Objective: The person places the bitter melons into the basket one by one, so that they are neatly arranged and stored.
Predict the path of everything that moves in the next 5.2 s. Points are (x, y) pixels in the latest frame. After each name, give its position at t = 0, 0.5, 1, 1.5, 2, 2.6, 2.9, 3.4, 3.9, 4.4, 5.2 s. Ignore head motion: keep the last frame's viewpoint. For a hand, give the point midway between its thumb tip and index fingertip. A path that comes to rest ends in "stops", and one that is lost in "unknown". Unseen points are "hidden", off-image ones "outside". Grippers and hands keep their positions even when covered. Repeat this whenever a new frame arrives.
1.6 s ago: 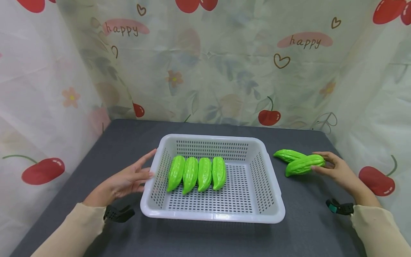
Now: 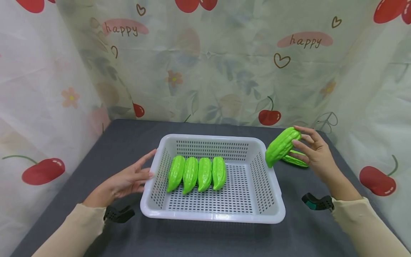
green bitter melon: (283, 146) (269, 151) (260, 154) (249, 156) (240, 159) (236, 164) (234, 167) (235, 171) (235, 173) stops
right hand: (291, 134) (277, 138) (266, 142) (253, 144) (243, 147) (235, 151) (232, 154) (230, 158) (229, 161) stops

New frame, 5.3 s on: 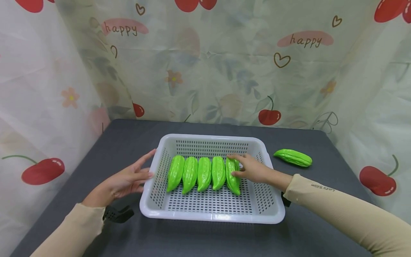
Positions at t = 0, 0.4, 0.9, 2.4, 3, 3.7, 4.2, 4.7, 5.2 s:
right hand: (228, 164) (229, 166) (230, 165) (230, 165) (231, 160) (231, 159) (236, 166) (255, 155) (285, 134)

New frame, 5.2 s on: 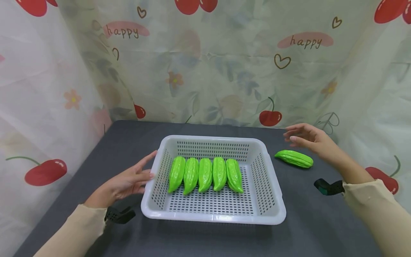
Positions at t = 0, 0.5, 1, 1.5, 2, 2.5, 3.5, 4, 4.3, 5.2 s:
green bitter melon: (295, 158) (295, 158) (295, 158) (295, 158) (294, 157) (294, 158) (296, 155) (300, 152) (294, 147) (282, 136)
right hand: (285, 135) (300, 136) (303, 145) (301, 152) (298, 157) (297, 158) (298, 153) (302, 147) (298, 142) (292, 131)

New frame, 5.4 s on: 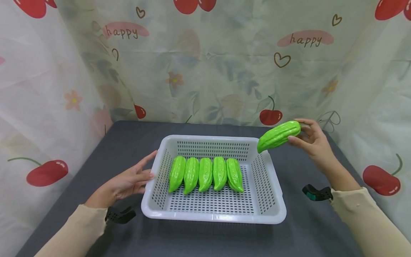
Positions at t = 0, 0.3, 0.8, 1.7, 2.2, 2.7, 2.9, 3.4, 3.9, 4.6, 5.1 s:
green bitter melon: (279, 136) (274, 141) (260, 154) (252, 168) (251, 170) (250, 170) (250, 172) stops
right hand: (289, 130) (283, 134) (267, 143) (251, 155) (249, 157) (248, 158) (248, 158) (249, 160) (249, 160) (250, 156) (256, 153)

